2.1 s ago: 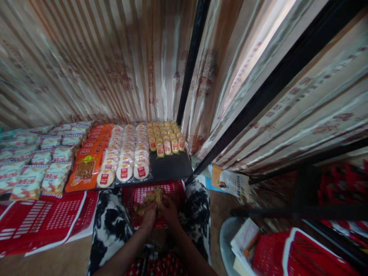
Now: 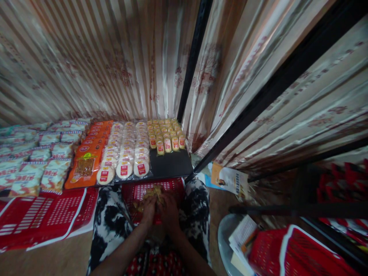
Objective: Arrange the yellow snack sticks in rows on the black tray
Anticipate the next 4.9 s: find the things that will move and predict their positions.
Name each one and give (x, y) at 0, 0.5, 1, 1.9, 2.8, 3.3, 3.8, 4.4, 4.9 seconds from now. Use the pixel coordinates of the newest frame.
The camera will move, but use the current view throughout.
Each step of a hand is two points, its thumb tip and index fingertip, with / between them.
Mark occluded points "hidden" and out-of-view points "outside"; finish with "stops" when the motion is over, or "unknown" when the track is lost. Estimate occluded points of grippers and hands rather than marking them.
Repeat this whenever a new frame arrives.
yellow snack stick packet with red label: (159, 197) (159, 197) (160, 196) (166, 194) (168, 188) (164, 175) (159, 161) (156, 153) (154, 149)
left hand: (157, 195)/(158, 198) (157, 196)/(157, 199) (159, 197)/(158, 197) (161, 199)/(165, 196) (163, 196)/(167, 192) (159, 184)/(163, 178) (156, 172)/(157, 163) (158, 161)/(156, 154) (158, 158)/(154, 151)
right hand: (161, 203)/(159, 196) (164, 201)/(162, 195) (164, 199)/(162, 194) (168, 198)/(166, 194) (172, 196)/(172, 189) (169, 181)/(168, 174) (163, 167)/(162, 160) (160, 164)/(160, 153) (160, 160)/(158, 151)

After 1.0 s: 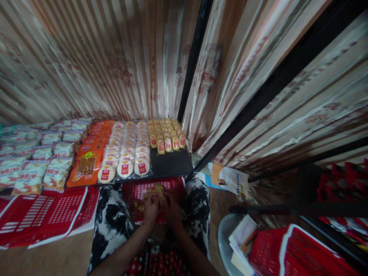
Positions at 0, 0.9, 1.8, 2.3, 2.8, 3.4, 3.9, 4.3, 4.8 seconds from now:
yellow snack stick packet with red label: (160, 195) (167, 193) (168, 187) (165, 174) (160, 160) (156, 152) (154, 148) stops
left hand: (159, 196)/(159, 196) (162, 198)/(165, 195) (163, 194)/(168, 191) (160, 183)/(163, 177) (157, 171)/(158, 162) (158, 161)/(156, 153) (158, 157)/(155, 151) (158, 156)/(158, 149) (157, 155)/(158, 151)
right hand: (165, 198)/(163, 193) (169, 197)/(167, 193) (172, 195)/(172, 188) (169, 180)/(168, 173) (164, 166)/(163, 159) (161, 163)/(160, 153) (160, 159)/(158, 150) stops

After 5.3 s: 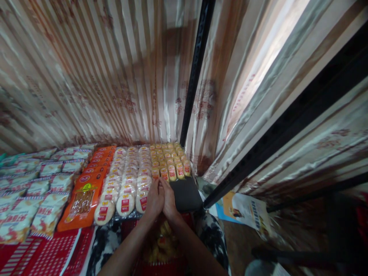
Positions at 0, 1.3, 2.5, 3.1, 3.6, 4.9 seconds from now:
left hand: (160, 188)/(163, 180) (162, 188)/(161, 179) (163, 187)/(159, 177) (163, 187)/(159, 176) (164, 188)/(159, 177) (165, 209)/(168, 200)
right hand: (161, 186)/(158, 178) (167, 188)/(164, 177) (167, 189)/(165, 178) (166, 188)/(165, 177) (166, 189)/(165, 177) (168, 207)/(163, 197)

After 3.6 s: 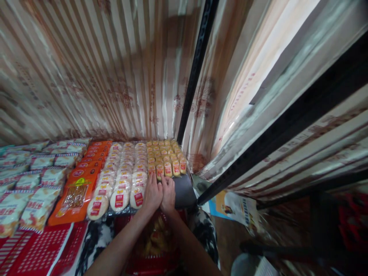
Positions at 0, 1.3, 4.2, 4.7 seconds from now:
left hand: (159, 184)/(155, 173) (159, 204)/(163, 196) (151, 246)/(154, 247) (149, 237)/(150, 235)
right hand: (162, 185)/(160, 174) (162, 203)/(158, 193) (145, 242)/(142, 242) (148, 237)/(145, 233)

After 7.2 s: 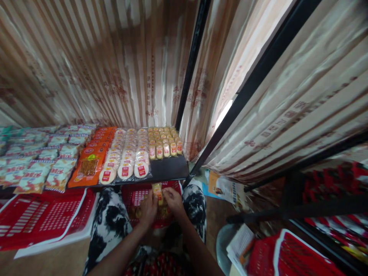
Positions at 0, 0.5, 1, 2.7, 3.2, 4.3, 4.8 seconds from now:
yellow snack stick packet with red label: (158, 193) (158, 191) (160, 190) (168, 178) (166, 173) (174, 160) (179, 156)
left hand: (155, 195)/(156, 191) (156, 192)/(158, 188) (157, 191)/(158, 186) (167, 179)/(169, 180) (165, 173)/(164, 174) (171, 163)/(173, 161) (177, 160)/(178, 159)
right hand: (164, 190)/(161, 193) (164, 189)/(162, 190) (167, 190)/(163, 190) (173, 188)/(170, 183) (172, 181)/(170, 176) (176, 168)/(176, 161) (178, 168)/(179, 160)

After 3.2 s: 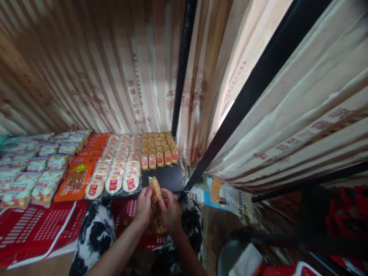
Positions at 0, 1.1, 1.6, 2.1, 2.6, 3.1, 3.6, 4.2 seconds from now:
yellow snack stick packet with red label: (155, 188) (165, 172) (172, 167) (174, 163) stops
left hand: (153, 188)/(154, 188) (162, 175)/(165, 173) (169, 171)/(171, 170) (173, 170)/(174, 167) (172, 168)/(174, 164) (173, 168)/(172, 163) (172, 169)/(172, 163) (170, 173)/(172, 169)
right hand: (161, 197)/(159, 191) (167, 182)/(169, 173) (170, 181)/(172, 171) (172, 177)/(175, 168) (172, 175)/(175, 166) (172, 174)/(173, 166) stops

